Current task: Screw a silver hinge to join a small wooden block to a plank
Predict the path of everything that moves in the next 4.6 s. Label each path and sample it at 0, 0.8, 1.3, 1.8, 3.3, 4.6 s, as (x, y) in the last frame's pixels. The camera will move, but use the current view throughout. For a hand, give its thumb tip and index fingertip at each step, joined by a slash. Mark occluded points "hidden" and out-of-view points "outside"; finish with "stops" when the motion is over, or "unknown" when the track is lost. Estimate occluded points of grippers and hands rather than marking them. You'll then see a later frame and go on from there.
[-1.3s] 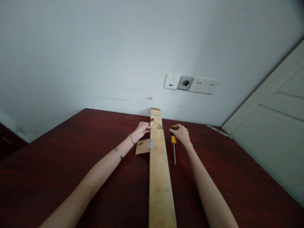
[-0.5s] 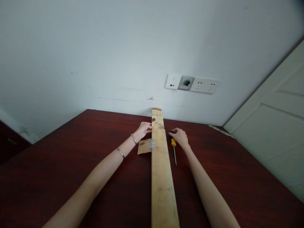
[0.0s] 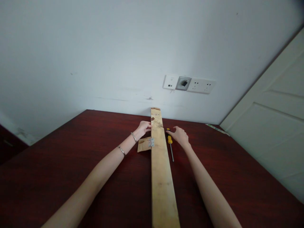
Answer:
wooden plank with hinged block: (161, 160) (159, 157) (161, 158) (160, 158) (157, 158) (164, 150)
left hand: (153, 127)/(154, 124) (152, 128)/(153, 125) (153, 128)/(153, 126) (146, 131)/(145, 131) (160, 150)/(168, 132) (142, 146)/(145, 129)
right hand: (168, 131)/(173, 129) (151, 175)/(166, 161) (156, 173)/(165, 164) (156, 175)/(165, 165) (154, 176)/(161, 164) (160, 165)/(168, 156)

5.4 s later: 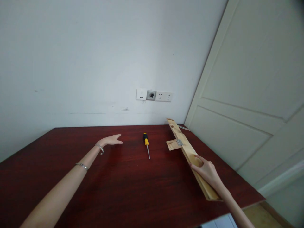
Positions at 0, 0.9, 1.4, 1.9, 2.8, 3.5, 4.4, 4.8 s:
yellow and black screwdriver: (147, 142) (147, 142) (147, 142) (148, 143) (157, 136) (164, 135) (182, 128) (180, 130)
left hand: (122, 142)/(120, 134) (121, 147)/(120, 136) (140, 138)/(135, 133) (151, 138)/(147, 137) (158, 131)/(156, 132) (165, 131)/(162, 130) (143, 133)/(144, 134) (142, 133)/(144, 135)
right hand: (192, 163)/(194, 156) (189, 161)/(192, 154) (189, 162)/(192, 155) (188, 163)/(191, 156) (169, 136)/(168, 135) (162, 137)/(163, 137) (180, 126)/(182, 125) (179, 127)/(181, 126)

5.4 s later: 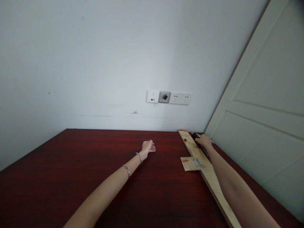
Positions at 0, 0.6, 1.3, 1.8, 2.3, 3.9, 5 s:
left hand: (152, 142)/(154, 144) (152, 141)/(154, 144) (121, 145)/(122, 146) (116, 155)/(119, 150) (118, 155)/(120, 152) (176, 165)/(173, 150) (191, 169)/(189, 158)

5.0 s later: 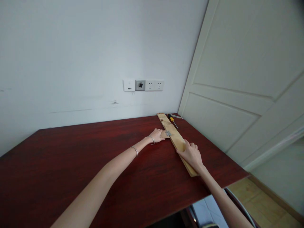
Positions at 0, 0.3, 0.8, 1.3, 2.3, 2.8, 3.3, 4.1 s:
wooden plank with hinged block: (178, 141) (164, 139) (138, 150) (135, 151) (137, 156) stops
left hand: (165, 140)/(164, 133) (150, 139)/(150, 130) (120, 152)/(124, 142) (117, 154)/(121, 144) (114, 142)/(116, 131) (115, 133)/(117, 127) (116, 130)/(117, 126) (117, 131)/(119, 127)
right hand: (179, 149)/(185, 140) (162, 150)/(172, 141) (132, 164)/(144, 153) (129, 166)/(140, 155) (157, 128)/(163, 122) unknown

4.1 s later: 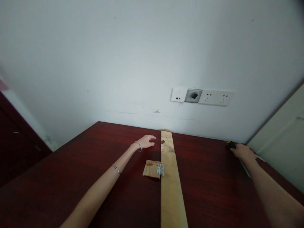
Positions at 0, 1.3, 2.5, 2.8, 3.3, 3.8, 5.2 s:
yellow and black screwdriver: (236, 153) (174, 146) (170, 148) (168, 149) stops
left hand: (153, 144)/(156, 139) (158, 181)/(164, 159) (156, 182)/(158, 164) stops
right hand: (231, 148)/(233, 151) (175, 144)/(176, 139) (170, 147)/(171, 140) (168, 148)/(169, 141) (167, 148)/(168, 141) (168, 148)/(168, 142) (169, 149)/(174, 130)

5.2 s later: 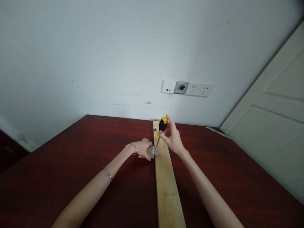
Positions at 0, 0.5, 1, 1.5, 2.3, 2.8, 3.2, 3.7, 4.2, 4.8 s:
right hand: (161, 132)/(166, 115) (160, 125)/(161, 117) (159, 127)/(158, 115) (161, 126)/(161, 114) (160, 127)/(158, 117) (162, 127)/(160, 115) stops

